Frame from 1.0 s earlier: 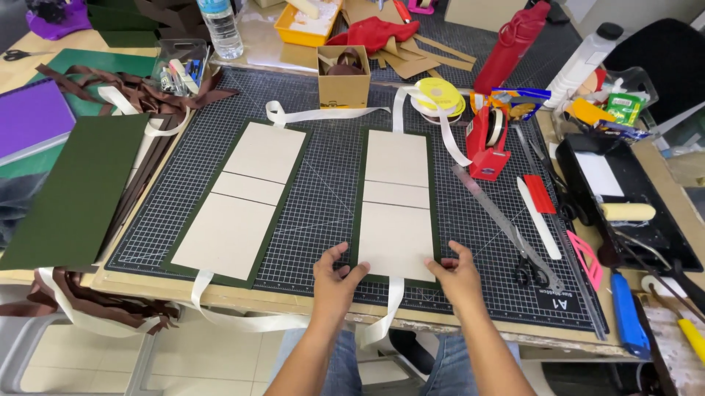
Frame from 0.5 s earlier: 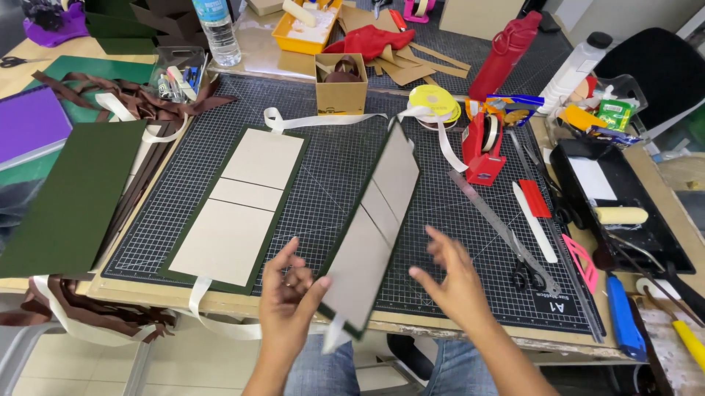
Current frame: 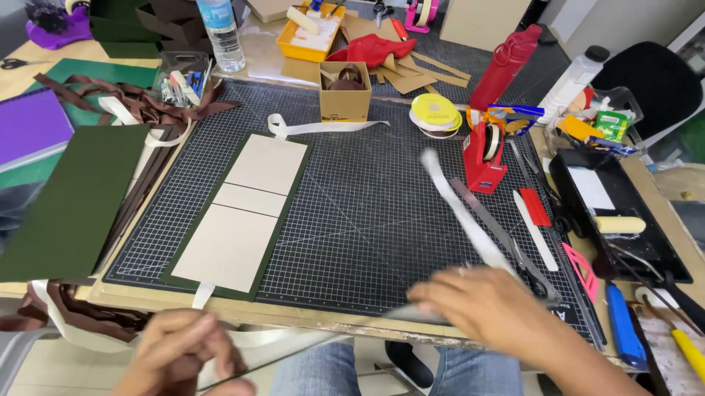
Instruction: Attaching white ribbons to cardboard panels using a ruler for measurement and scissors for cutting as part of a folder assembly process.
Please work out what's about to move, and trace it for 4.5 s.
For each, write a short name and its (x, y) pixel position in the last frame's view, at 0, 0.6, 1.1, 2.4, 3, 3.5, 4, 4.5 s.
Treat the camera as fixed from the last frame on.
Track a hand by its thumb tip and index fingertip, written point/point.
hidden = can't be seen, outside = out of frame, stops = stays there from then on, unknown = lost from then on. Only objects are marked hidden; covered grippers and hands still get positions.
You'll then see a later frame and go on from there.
green and cream cardboard panel: (314, 343) (424, 210) (399, 206) stops
white satin ribbon: (463, 215) (434, 362) (421, 362) (407, 349) (405, 353) (425, 368) (387, 351) (395, 312)
left hand: outside/(211, 312) (283, 330)/(226, 274) (371, 360)/(358, 330) (408, 384)/(404, 338) outside outside (345, 335)/(337, 298) (381, 303)/(359, 271)
right hand: (425, 309)/(413, 296) (453, 209)/(462, 195) (436, 210)/(445, 203) outside (397, 376)/(388, 374) (424, 354)/(412, 348) (424, 361)/(426, 370) (409, 347)/(414, 331)

